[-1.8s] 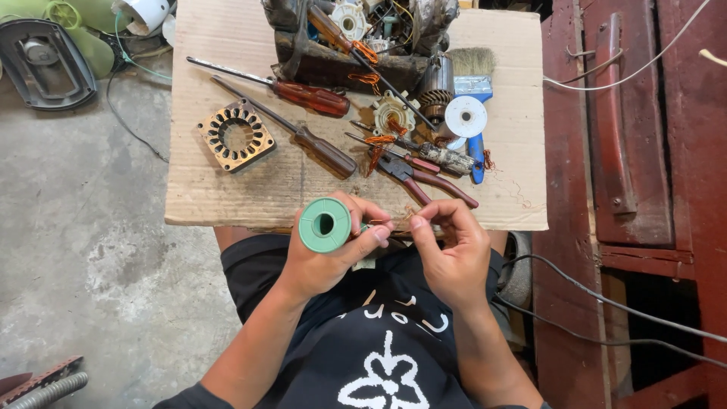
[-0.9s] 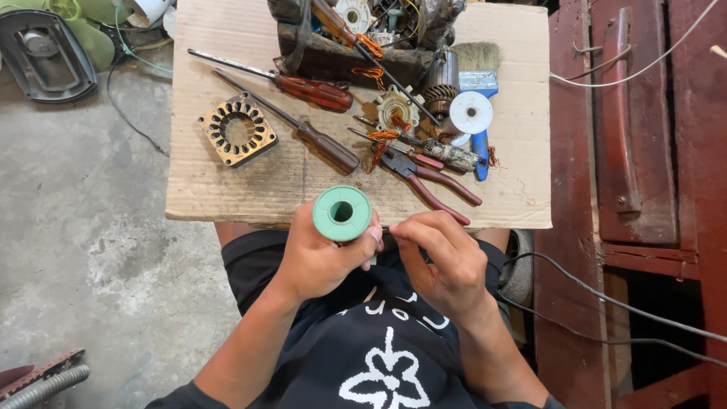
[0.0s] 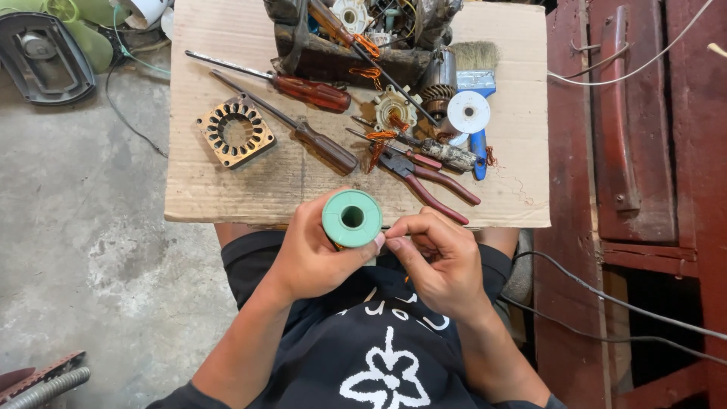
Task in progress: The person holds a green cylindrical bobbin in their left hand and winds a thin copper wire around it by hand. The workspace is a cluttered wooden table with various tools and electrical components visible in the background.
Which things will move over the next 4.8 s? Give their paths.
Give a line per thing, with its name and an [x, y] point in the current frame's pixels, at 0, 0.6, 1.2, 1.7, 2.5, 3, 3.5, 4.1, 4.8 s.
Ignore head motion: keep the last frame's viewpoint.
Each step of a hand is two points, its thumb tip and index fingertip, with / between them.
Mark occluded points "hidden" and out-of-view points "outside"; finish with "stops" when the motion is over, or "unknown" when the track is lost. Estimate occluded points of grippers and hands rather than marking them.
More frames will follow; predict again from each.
green bobbin wound with copper wire: [352, 222] [341, 208] [335, 212] [328, 199] [333, 178] [344, 187] [347, 194] [335, 195] [337, 193]
loose thin copper wire: [386, 231] [395, 218] [438, 214] [422, 199] [394, 181] [393, 192] [392, 199] [405, 203] [394, 202]
left hand: [379, 238]/[365, 234] [373, 212]/[366, 229] [358, 225]/[376, 211] [373, 210]/[357, 208] [381, 178]/[364, 190] [387, 192]/[368, 204] [387, 204]/[370, 210] [377, 201]/[361, 207] [384, 204]/[366, 209]
right hand: [387, 239]/[385, 232] [403, 221]/[400, 214] [429, 213]/[433, 200] [429, 220]/[423, 201] [395, 192]/[406, 163] [392, 202]/[395, 174] [391, 210]/[398, 175] [398, 209]/[414, 194] [406, 202]/[412, 181]

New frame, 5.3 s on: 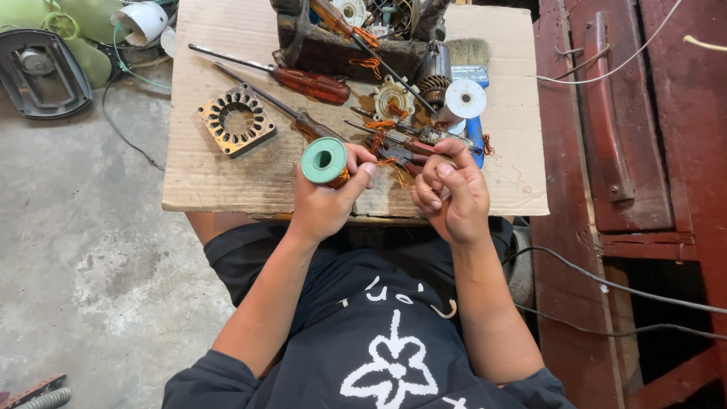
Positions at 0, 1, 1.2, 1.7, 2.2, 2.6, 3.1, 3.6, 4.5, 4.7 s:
green bobbin wound with copper wire: [327, 164] [325, 163] [321, 163] [342, 166] [398, 257] [379, 156] [356, 165] [346, 168] [337, 172] [322, 163]
loose thin copper wire: [399, 170] [400, 173] [394, 179] [447, 194] [434, 192] [418, 190] [398, 177] [409, 186] [418, 173] [425, 177]
left hand: [374, 165]/[358, 176] [379, 162]/[352, 170] [373, 158]/[351, 171] [370, 158]/[372, 179] [406, 265]/[413, 253] [391, 166]/[389, 136] [390, 174]/[388, 171] [383, 175]/[384, 174] [379, 175]/[379, 164] [353, 158]/[355, 146]
right hand: [441, 168]/[438, 150] [410, 181]/[434, 192] [407, 184]/[437, 198] [455, 164]/[476, 178] [435, 181]/[458, 188] [415, 194]/[438, 219] [413, 170]/[431, 186] [418, 174]/[425, 203] [437, 165]/[435, 161] [445, 163]/[443, 157]

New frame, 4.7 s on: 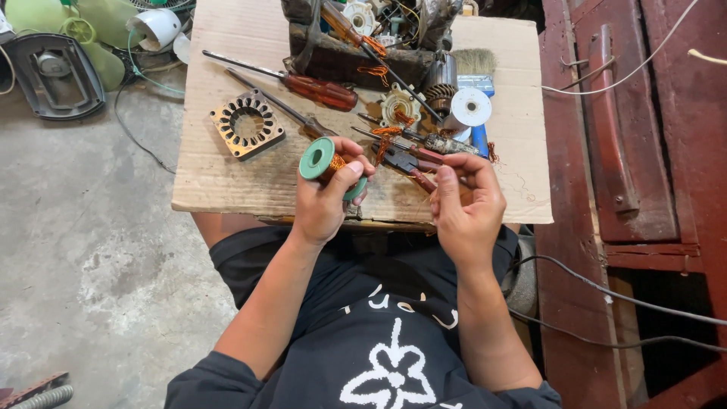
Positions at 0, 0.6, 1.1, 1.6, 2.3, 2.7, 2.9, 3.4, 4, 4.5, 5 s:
green bobbin wound with copper wire: [328, 166] [348, 169] [351, 171] [378, 177] [365, 178] [364, 178] [363, 176] [362, 182] [375, 165] [377, 166] [385, 146]
loose thin copper wire: [429, 182] [384, 180] [381, 184] [403, 189] [398, 188] [398, 192] [399, 188] [399, 186] [402, 190] [402, 195] [405, 160]
left hand: [359, 162]/[361, 150] [384, 173]/[382, 168] [372, 178]/[378, 158] [397, 192]/[399, 172] [380, 173]/[384, 179] [374, 171]/[382, 177] [371, 172]/[382, 177] [354, 162]/[388, 177] [376, 174]/[364, 139] [366, 170]/[373, 138] [392, 162]/[369, 163]
right hand: [449, 168]/[447, 162] [387, 184]/[386, 170] [386, 190]/[381, 178] [406, 184]/[420, 204] [399, 189]/[421, 220] [401, 188]/[424, 224] [402, 186]/[425, 222] [408, 185]/[397, 189] [400, 188]/[395, 186] [398, 188]/[392, 191] [408, 166]/[410, 152]

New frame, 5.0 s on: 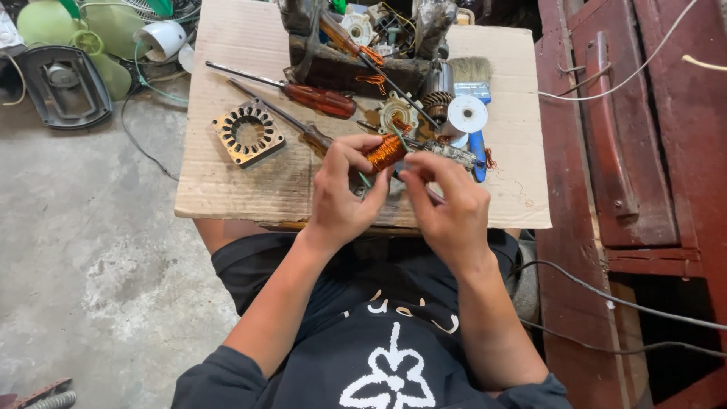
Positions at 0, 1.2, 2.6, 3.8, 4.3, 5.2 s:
green bobbin wound with copper wire: [383, 153] [343, 167] stops
loose thin copper wire: [402, 167] [392, 168] [384, 168] [387, 181] [390, 174] [384, 166]
left hand: [389, 169]/[367, 170] [379, 166]/[351, 144] [377, 167]/[347, 141] [373, 172]/[348, 149] [374, 172]/[352, 148] [369, 169]/[350, 147]
right hand: [405, 172]/[407, 159] [407, 162]/[413, 157] [395, 166]/[391, 162] [400, 175]/[401, 179] [413, 158]/[409, 150] [410, 159]/[408, 147]

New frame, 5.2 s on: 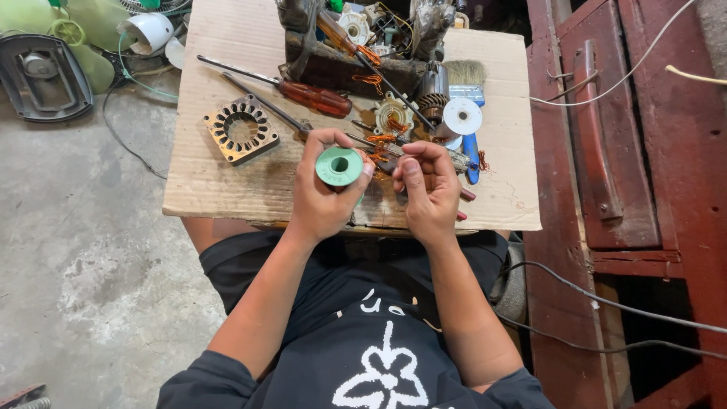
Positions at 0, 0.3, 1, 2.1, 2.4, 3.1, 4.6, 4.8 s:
loose thin copper wire: [384, 166] [380, 172] [385, 173] [373, 175] [376, 179] [386, 181] stops
left hand: [369, 168]/[350, 146] [383, 174]/[354, 151] [376, 172]/[355, 149] [361, 165]/[342, 147] [367, 175]/[351, 152] [376, 178]/[355, 155] [382, 182]/[360, 156] [383, 184]/[365, 160]
right hand: [410, 159]/[408, 148] [388, 170]/[388, 159] [395, 168]/[395, 153] [374, 182]/[383, 151] [385, 173]/[386, 166] [385, 173]/[393, 169] [389, 169]/[395, 164] [395, 169]/[402, 162]

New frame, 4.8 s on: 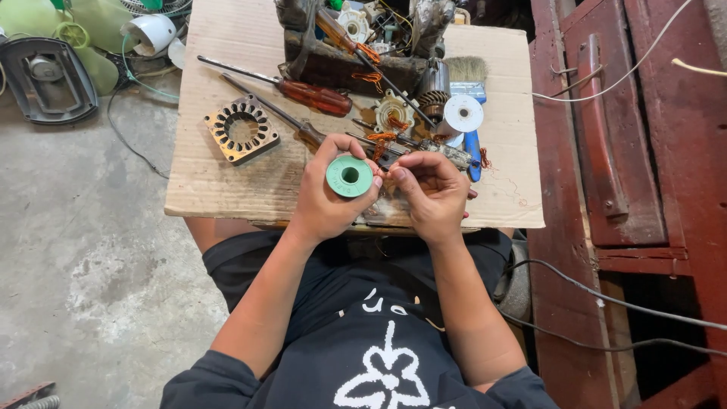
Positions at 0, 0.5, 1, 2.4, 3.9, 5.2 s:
left hand: [382, 183]/[364, 158] [379, 182]/[362, 158] [378, 183]/[365, 159] [369, 171]/[352, 149] stops
right hand: [395, 167]/[402, 160] [395, 170]/[401, 163] [395, 170]/[401, 149] [392, 167]/[393, 159] [382, 171]/[376, 161] [386, 169]/[382, 166]

